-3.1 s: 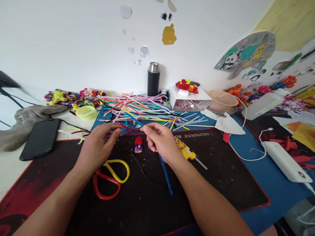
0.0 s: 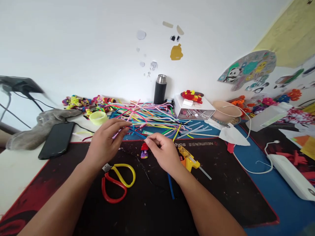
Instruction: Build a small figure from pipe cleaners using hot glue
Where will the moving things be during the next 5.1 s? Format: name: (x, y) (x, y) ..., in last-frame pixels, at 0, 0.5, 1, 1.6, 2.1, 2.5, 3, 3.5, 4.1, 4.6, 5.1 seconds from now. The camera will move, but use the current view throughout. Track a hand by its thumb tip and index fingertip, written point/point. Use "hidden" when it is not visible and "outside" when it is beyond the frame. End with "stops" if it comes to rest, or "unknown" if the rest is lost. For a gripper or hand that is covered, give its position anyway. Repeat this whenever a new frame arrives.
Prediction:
blue pipe cleaner: (141, 136) (138, 136) (138, 137) (138, 137) (132, 133) (134, 133) (137, 135) stops
left hand: (127, 128)/(132, 126) (128, 132)/(132, 133) (128, 133)/(131, 133) (133, 136)/(135, 138) (128, 132)/(129, 133) (129, 129)/(130, 128) (133, 135)/(134, 136) (132, 134)/(132, 137) (132, 136)/(132, 138) (136, 132)/(132, 139) (137, 138)/(134, 141)
right hand: (145, 139)/(145, 143) (144, 141)/(143, 145) (143, 141)/(143, 145) (140, 139)/(140, 140) (133, 133)/(133, 139) (138, 136)/(138, 142) (140, 136)/(139, 141) (138, 138)/(137, 142) (137, 138)/(136, 143) (139, 137)/(137, 141) (140, 137)/(138, 140)

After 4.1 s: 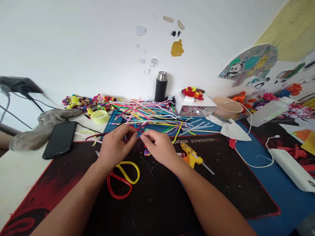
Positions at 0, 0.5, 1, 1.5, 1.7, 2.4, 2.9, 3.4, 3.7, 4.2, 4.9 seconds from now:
right hand: (141, 136)/(139, 140) (142, 135)/(140, 139) (143, 135)/(141, 138) (142, 137)/(140, 136) (141, 137)/(139, 136) (141, 139)/(138, 137) (140, 138)/(138, 137) (142, 137)/(140, 134) (143, 135)/(141, 133) (142, 136)/(140, 134) (142, 137)/(140, 136)

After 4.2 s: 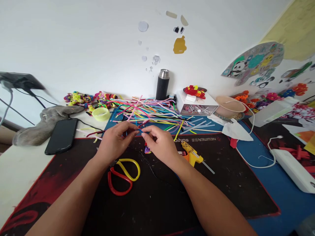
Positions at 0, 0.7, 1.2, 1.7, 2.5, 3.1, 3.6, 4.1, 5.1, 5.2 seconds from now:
left hand: (138, 131)/(138, 131) (138, 131)/(136, 130) (139, 131)/(137, 133) (140, 132)/(138, 136) (141, 131)/(137, 134) (139, 133)/(138, 132) (140, 131)/(137, 137) stops

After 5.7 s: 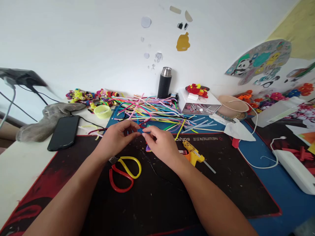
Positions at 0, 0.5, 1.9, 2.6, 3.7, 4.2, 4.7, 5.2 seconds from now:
left hand: (141, 133)/(139, 130) (139, 132)/(139, 132) (139, 132)/(138, 135) (141, 131)/(138, 135) (140, 131)/(138, 136) (139, 131)/(136, 137) (139, 132)/(138, 132) (139, 133)/(141, 135)

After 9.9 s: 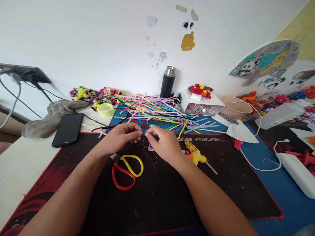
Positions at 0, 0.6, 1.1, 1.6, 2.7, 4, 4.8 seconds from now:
left hand: (146, 133)/(142, 136) (147, 136)/(143, 139) (147, 136)/(143, 138) (147, 134)/(143, 137) (143, 132)/(143, 132) (145, 132)/(148, 130) (146, 135)/(148, 133)

